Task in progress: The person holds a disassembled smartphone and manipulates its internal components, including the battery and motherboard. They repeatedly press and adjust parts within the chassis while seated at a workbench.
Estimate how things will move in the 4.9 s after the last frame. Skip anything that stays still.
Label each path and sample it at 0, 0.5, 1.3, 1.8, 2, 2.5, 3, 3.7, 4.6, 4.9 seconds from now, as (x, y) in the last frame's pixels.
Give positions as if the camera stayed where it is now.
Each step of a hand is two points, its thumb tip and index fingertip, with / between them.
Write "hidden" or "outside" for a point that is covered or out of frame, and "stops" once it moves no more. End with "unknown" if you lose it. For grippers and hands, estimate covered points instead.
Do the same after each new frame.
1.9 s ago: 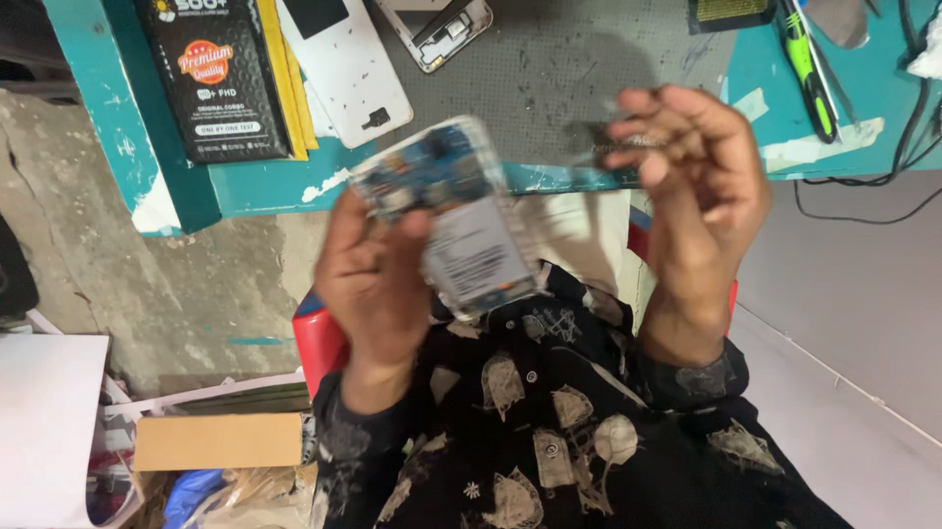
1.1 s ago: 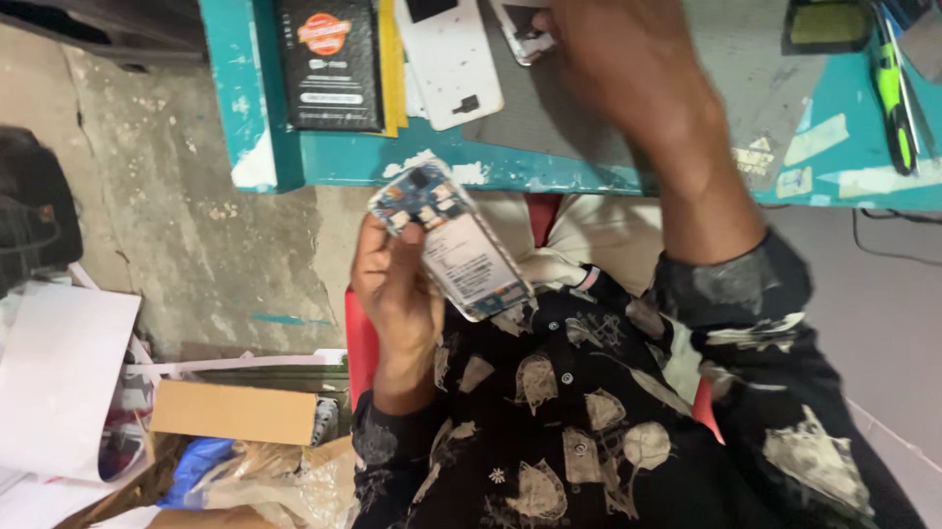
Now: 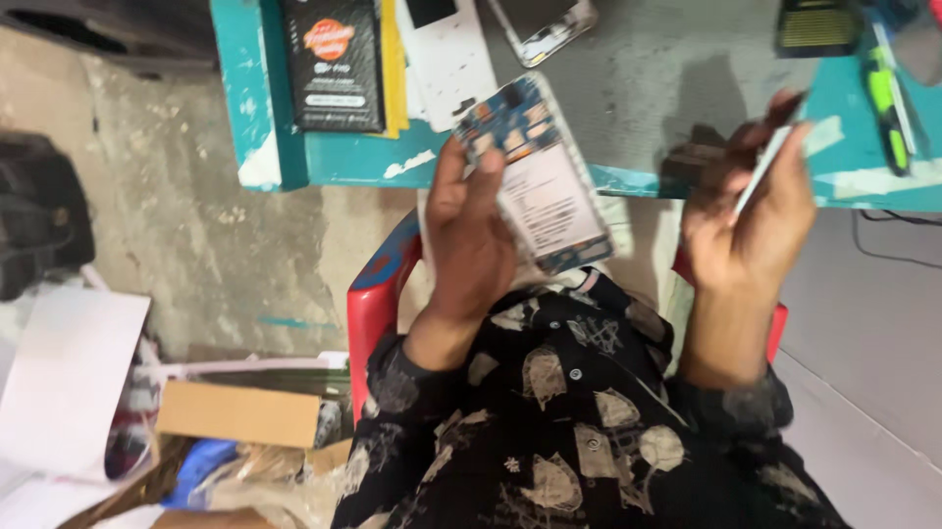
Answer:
opened smartphone with blue motherboard: (533, 176) (609, 152) (621, 156) (619, 165) (642, 186) (653, 202) (648, 199) (611, 150) (605, 150) (600, 140)
grey and white phone battery: (768, 154) (637, 212) (645, 194) (640, 199) (656, 215) (661, 223) (655, 222) (627, 179) (618, 166) (614, 158)
left hand: (488, 164)/(493, 126) (576, 173)/(560, 127) (592, 193)/(578, 130) (589, 203)/(584, 135) (604, 218)/(610, 159) (610, 237)/(619, 171) (610, 235)/(610, 172) (596, 180)/(569, 109) (603, 174)/(567, 103) (602, 174)/(559, 95)
right hand: (799, 149)/(785, 106) (648, 242)/(694, 168) (649, 233)/(696, 154) (673, 241)/(721, 182) (671, 247)/(673, 211) (668, 248)/(665, 224) (667, 249)/(666, 224) (653, 224)/(661, 215) (679, 192)/(656, 202) (675, 202)/(653, 205)

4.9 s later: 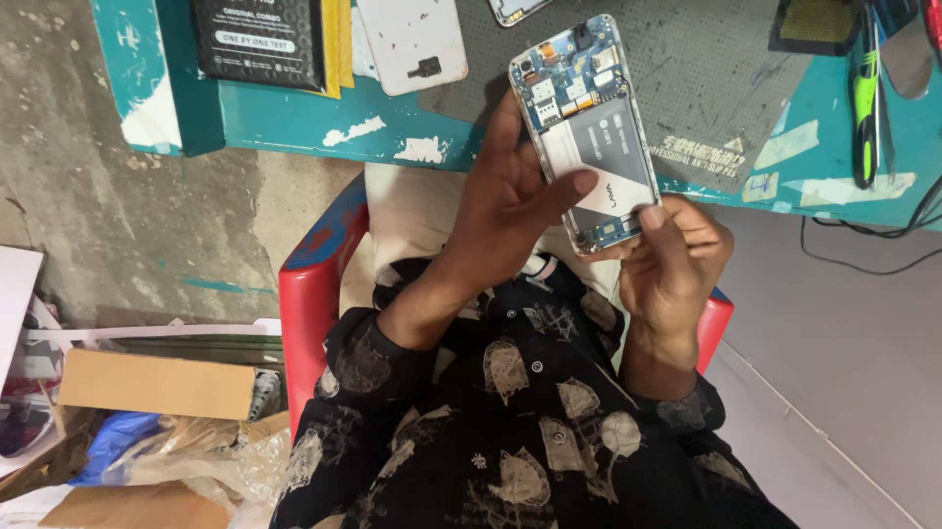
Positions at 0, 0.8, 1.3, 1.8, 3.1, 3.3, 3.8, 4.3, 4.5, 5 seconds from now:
opened smartphone with blue motherboard: (586, 137) (677, 14) (700, 29) (704, 37) (711, 22) (723, 40) (708, 41) (701, 44) stops
grey and white phone battery: (598, 157) (664, 48) (681, 59) (686, 63) (691, 54) (699, 80) (690, 73) stops
left hand: (586, 179)/(546, 78) (671, 61)/outside (699, 65)/(673, 35) (691, 73)/(671, 48) (712, 66)/(697, 25) (712, 88)/outside (642, 151)/outside (635, 133)/outside (638, 125)/outside (644, 131)/outside
right hand: (657, 214)/(632, 214) (673, 66)/(698, 75) (719, 45)/(692, 47) (728, 37)/(704, 41) (737, 31)/(706, 48) (757, 43)/(722, 44) (722, 40)/(693, 52) (708, 29)/(685, 35) stops

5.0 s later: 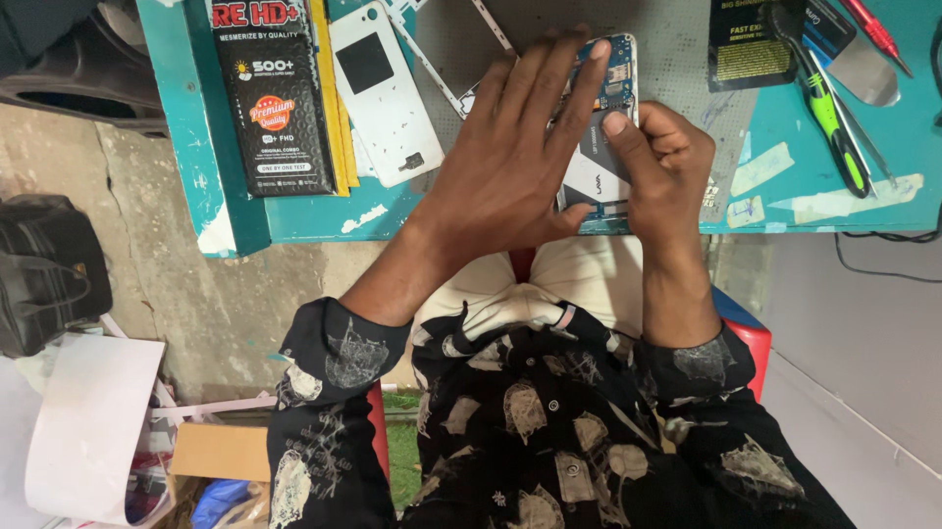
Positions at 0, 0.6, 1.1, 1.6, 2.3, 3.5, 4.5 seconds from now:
opened smartphone with blue motherboard: (602, 140) (608, 133) (612, 133) (611, 124) (574, 80) stops
grey and white phone battery: (596, 162) (600, 172) (608, 160) (605, 156) (573, 92) (569, 94) (577, 97)
left hand: (582, 207)/(591, 49) (575, 199)/(583, 60) (570, 189)/(596, 79) (555, 156)/(588, 91) (599, 146)/outside (605, 141)/outside (579, 159)/outside
right hand: (613, 119)/(601, 122) (611, 130)/(605, 141) (697, 121)/(611, 138) (632, 160)/(613, 129) (636, 175)/(628, 123) (625, 163)/(624, 122) (647, 158)/(623, 131)

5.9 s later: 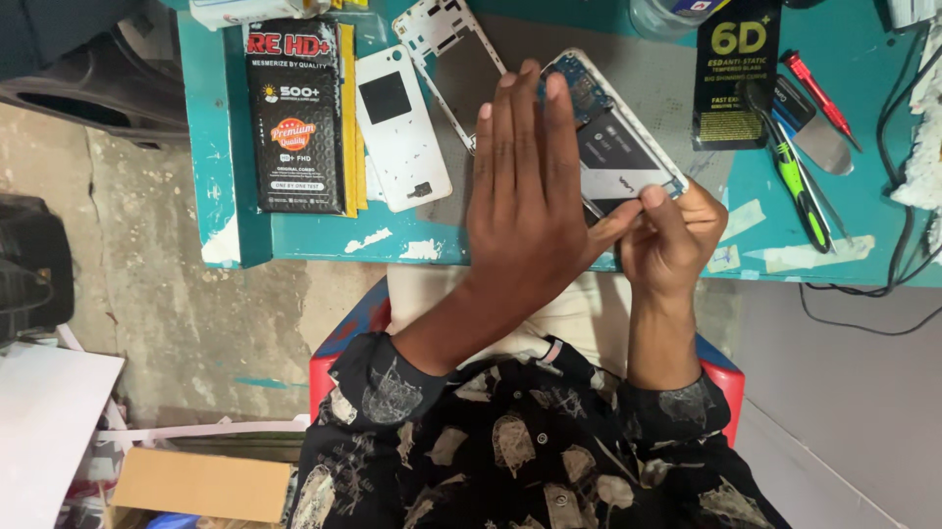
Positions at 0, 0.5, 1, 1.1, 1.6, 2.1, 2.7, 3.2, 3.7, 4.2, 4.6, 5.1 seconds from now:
opened smartphone with blue motherboard: (611, 140) (592, 144) (584, 182) (590, 200) (586, 204) (582, 208) (586, 220) (587, 217) (586, 214) (585, 214) (583, 207) (583, 206)
grey and white phone battery: (615, 159) (604, 173) (576, 205) (582, 220) (578, 226) (575, 231) (577, 238) (576, 236) stops
left hand: (650, 191)/(549, 79) (565, 193)/(568, 145) (536, 215)/(542, 163) (541, 230)/(545, 172) (543, 251)/(537, 183) (542, 253)/(543, 193) (535, 261)/(529, 206) (526, 258)/(527, 206) (531, 259)/(527, 205) (535, 261)/(527, 202) stops
right hand: (652, 197)/(638, 176) (630, 210)/(613, 186) (565, 248)/(563, 211) (568, 255)/(568, 212) (569, 259)/(572, 211) (573, 261)/(575, 219) stops

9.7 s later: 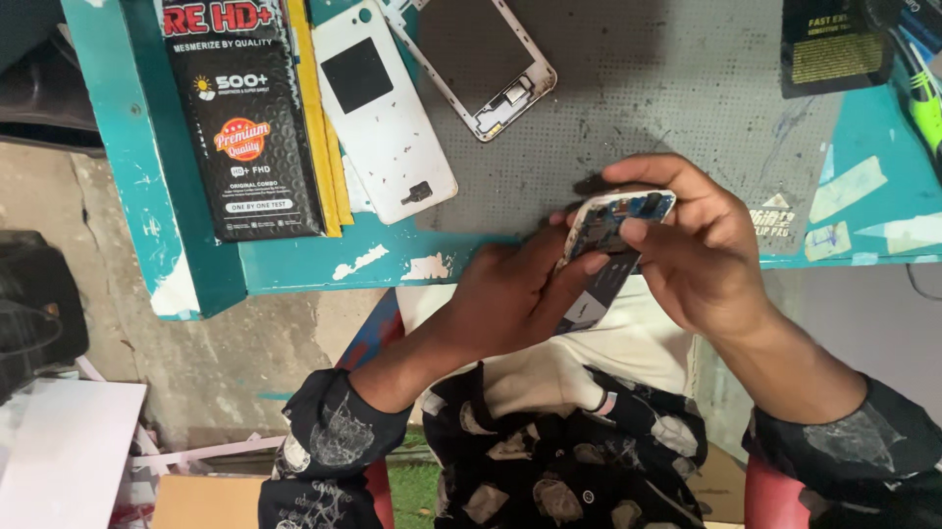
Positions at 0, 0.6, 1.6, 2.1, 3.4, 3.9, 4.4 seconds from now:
opened smartphone with blue motherboard: (606, 259) (617, 251) (613, 249) (611, 254) (631, 252) (630, 250) (606, 270)
grey and white phone battery: (596, 288) (611, 283) (609, 283) (606, 285) (622, 274) (618, 272) (590, 300)
left hand: (593, 265)/(585, 238) (600, 277)/(590, 234) (594, 283)/(594, 243) (592, 272)/(591, 237) (604, 303)/(606, 244) (604, 300)/(607, 244) (590, 286)/(605, 240)
right hand: (630, 223)/(610, 174) (624, 215)/(611, 189) (621, 202)/(615, 193) (654, 188)/(605, 173) (663, 252)/(630, 233) (649, 257)/(632, 234) (651, 244)/(643, 221)

